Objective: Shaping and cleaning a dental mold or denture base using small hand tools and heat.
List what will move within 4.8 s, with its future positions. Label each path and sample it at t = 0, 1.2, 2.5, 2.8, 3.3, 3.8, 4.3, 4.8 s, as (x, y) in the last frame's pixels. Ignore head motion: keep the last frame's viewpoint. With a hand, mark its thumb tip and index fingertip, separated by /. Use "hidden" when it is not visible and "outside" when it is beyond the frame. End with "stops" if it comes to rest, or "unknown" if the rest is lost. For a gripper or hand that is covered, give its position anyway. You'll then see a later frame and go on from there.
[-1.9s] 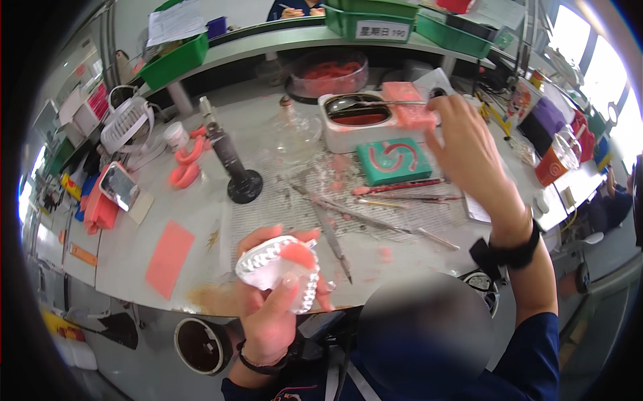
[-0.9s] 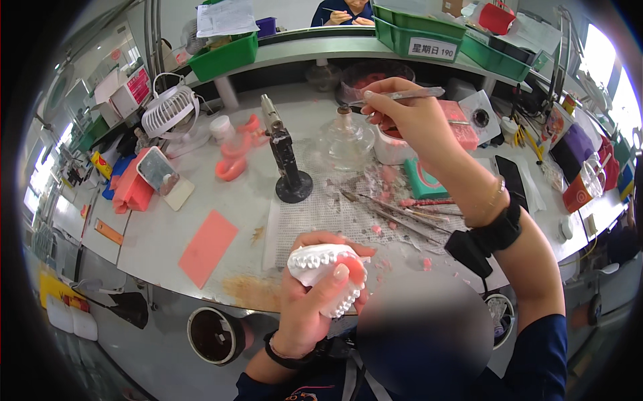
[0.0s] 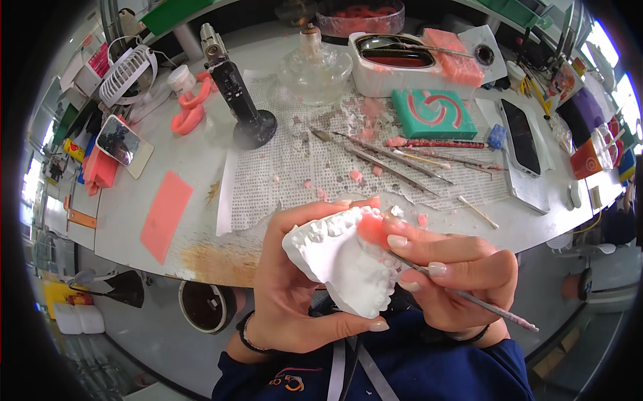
white dental cast with pink wax: (344, 259) (345, 261) (349, 285) (349, 284) (337, 285) (348, 283) stops
flat metal wax knife: (457, 290) (456, 292) (476, 301) (478, 310) (464, 293) (470, 311) (459, 317) (462, 325)
left hand: (382, 328)/(339, 204) (383, 332)/(345, 210) (337, 367)/(364, 214) (338, 361)/(368, 219) (296, 343)/(371, 242) (356, 359)/(349, 215) (335, 357)/(344, 218) (325, 363)/(367, 228)
right hand: (396, 278)/(441, 267) (409, 271)/(443, 271) (421, 323)/(453, 299) (420, 320)/(452, 299) (425, 318)/(459, 285) (418, 314)/(453, 297) (410, 312)/(435, 303) (409, 314)/(434, 302)

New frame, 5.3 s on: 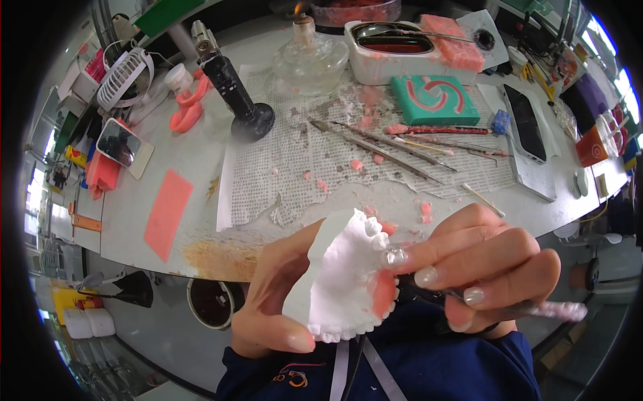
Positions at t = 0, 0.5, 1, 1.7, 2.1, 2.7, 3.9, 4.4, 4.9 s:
white dental cast with pink wax: (342, 279) (337, 280) (343, 275) (335, 273) (329, 271) (327, 268) (331, 261) (354, 244) (368, 248)
flat metal wax knife: (487, 301) (477, 326) (511, 212) (483, 302) (456, 335) (513, 262) (447, 339) (539, 225) (499, 249)
left hand: (307, 349)/(378, 233) (284, 347)/(377, 232) (298, 337)/(347, 210) (280, 309)/(370, 224) (265, 293)/(358, 223) (256, 287)/(353, 229) (216, 223)/(374, 236) (345, 342)/(344, 169) (406, 311)/(354, 203)
right hand: (439, 330)/(479, 292) (424, 330)/(445, 316) (512, 211)/(504, 193) (407, 313)/(452, 295) (396, 319)/(436, 310) (511, 303)/(515, 245) (393, 326)/(440, 317) (536, 235)/(528, 214) (443, 254)/(475, 239)

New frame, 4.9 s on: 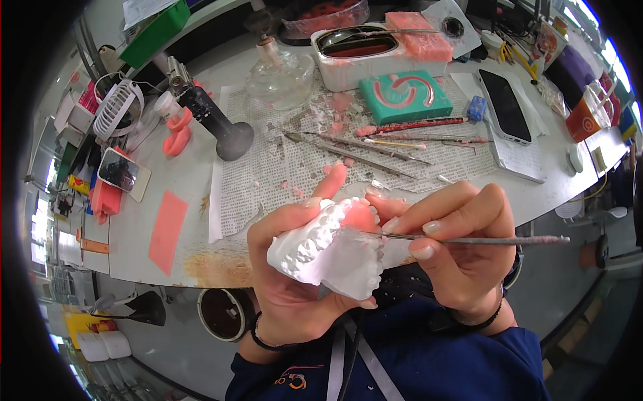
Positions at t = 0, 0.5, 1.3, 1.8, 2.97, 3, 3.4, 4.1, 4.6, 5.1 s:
white dental cast with pink wax: (332, 248) (326, 248) (326, 249) (326, 249) (322, 246) (322, 245) (324, 249) (320, 237) stops
flat metal wax knife: (464, 240) (446, 268) (454, 256) (453, 251) (449, 256) (447, 259) (431, 291) (444, 249) (449, 250) (458, 243)
left hand: (381, 307)/(310, 207) (380, 309)/(303, 207) (381, 315)/(308, 203) (381, 314)/(311, 208) (382, 308)/(306, 199) (383, 307)/(306, 201) (387, 322)/(315, 201) (383, 296)/(302, 195) (380, 293)/(307, 196) (379, 289)/(312, 196)
right hand: (404, 249)/(435, 232) (383, 265)/(420, 247) (412, 250)/(437, 246) (391, 250)/(424, 241) (396, 257)/(433, 239) (393, 263)/(430, 243) (386, 272)/(405, 261) (391, 255)/(425, 240) (391, 246)/(423, 240) (394, 241)/(427, 233)

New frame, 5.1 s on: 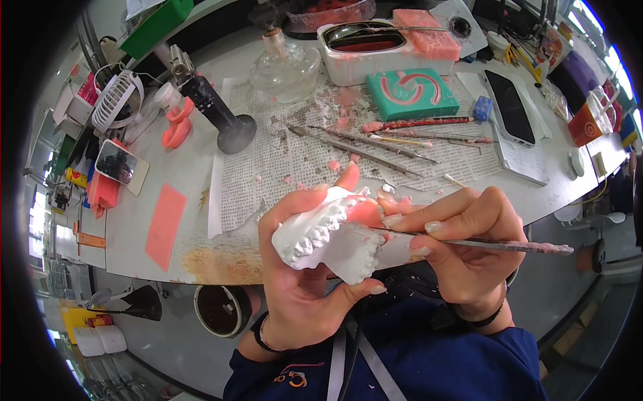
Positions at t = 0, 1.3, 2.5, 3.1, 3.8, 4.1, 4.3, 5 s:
white dental cast with pink wax: (330, 234) (323, 252) (331, 259) (334, 260) (323, 253) (302, 255) (312, 253) (327, 253)
flat metal wax knife: (467, 243) (405, 295) (451, 208) (456, 209) (506, 234) (483, 191) (481, 198) (447, 254)
left hand: (384, 288)/(320, 191) (383, 250)/(293, 241) (379, 314)/(312, 212) (380, 310)/(321, 220) (377, 312)/(308, 198) (348, 263)/(297, 200) (338, 241)/(311, 199) (338, 260)/(320, 198)
right hand: (403, 239)/(436, 232) (375, 272)/(405, 275) (425, 222)/(434, 210) (414, 223)/(433, 215) (450, 238)/(469, 223) (489, 192)/(481, 183) (475, 204)/(472, 184) (379, 258)/(418, 239)

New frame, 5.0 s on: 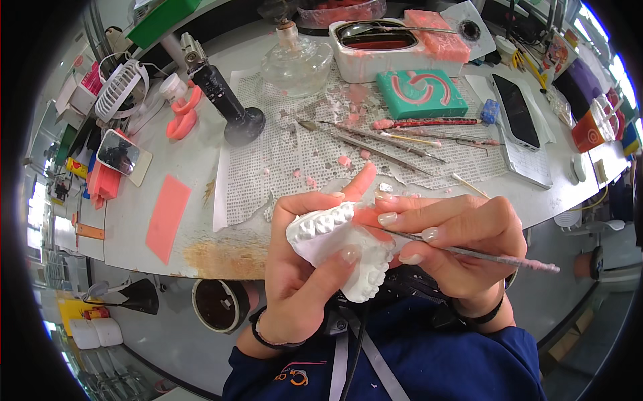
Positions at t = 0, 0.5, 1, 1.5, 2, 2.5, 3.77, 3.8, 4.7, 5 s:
white dental cast with pink wax: (340, 248) (341, 247) (340, 234) (342, 262) (342, 262) (342, 264) (353, 268) (351, 268) (328, 276) (317, 282)
flat metal wax knife: (460, 251) (462, 244) (461, 281) (397, 314) (400, 302) (399, 309) (518, 208) (517, 204) (441, 308) (473, 304)
left hand: (350, 256)/(334, 192) (350, 252)/(337, 194) (380, 260)/(303, 182) (372, 257)/(307, 207) (364, 251)/(307, 210) (348, 249)/(310, 218) (354, 302)/(374, 192) (337, 292)/(370, 192) (266, 238)/(351, 247) (273, 220)/(355, 255)
right hand: (393, 254)/(432, 235) (395, 254)/(426, 236) (414, 332)/(463, 265) (363, 316)/(398, 309) (362, 299)/(401, 299) (361, 307)/(409, 303) (550, 226)/(525, 194) (534, 213)/(515, 186) (407, 301)/(443, 293) (410, 307)/(440, 299)

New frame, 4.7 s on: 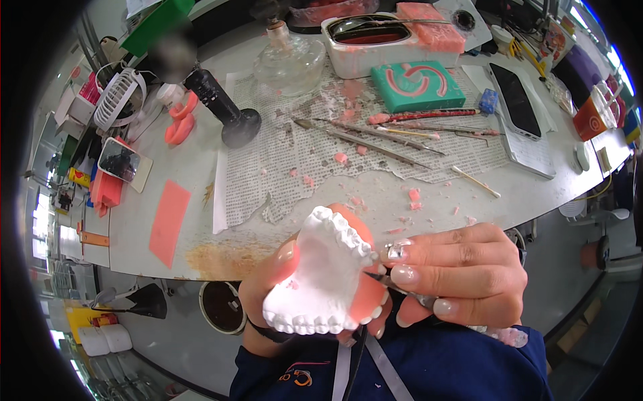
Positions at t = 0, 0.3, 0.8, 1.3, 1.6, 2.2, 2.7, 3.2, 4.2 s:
white dental cast with pink wax: (325, 276) (313, 282) (127, 220) (130, 105) (144, 101) (129, 103) (97, 96) (66, 177) (68, 254)
flat metal wax knife: (442, 306) (476, 301) (331, 174) stops
black handheld gas torch: (214, 98) (214, 98) (214, 98) (290, 37) (332, 50) (302, 96) (229, 101) (321, 54) (196, 77)
left hand: (260, 239)/(348, 245) (266, 220)/(353, 253) (66, 248)/(130, 138) (92, 105)/(133, 67) (110, 98)/(147, 61) (100, 110)/(126, 63) (58, 142)/(93, 68) unknown
right hand: (407, 299)/(443, 291) (409, 305)/(440, 297) (287, 119)/(287, 85) outside/(255, 14) outside/(286, 27) (261, 31)/(265, 96) (183, 61)/(221, 100) outside/(289, 34) (201, 19)/(196, 64)

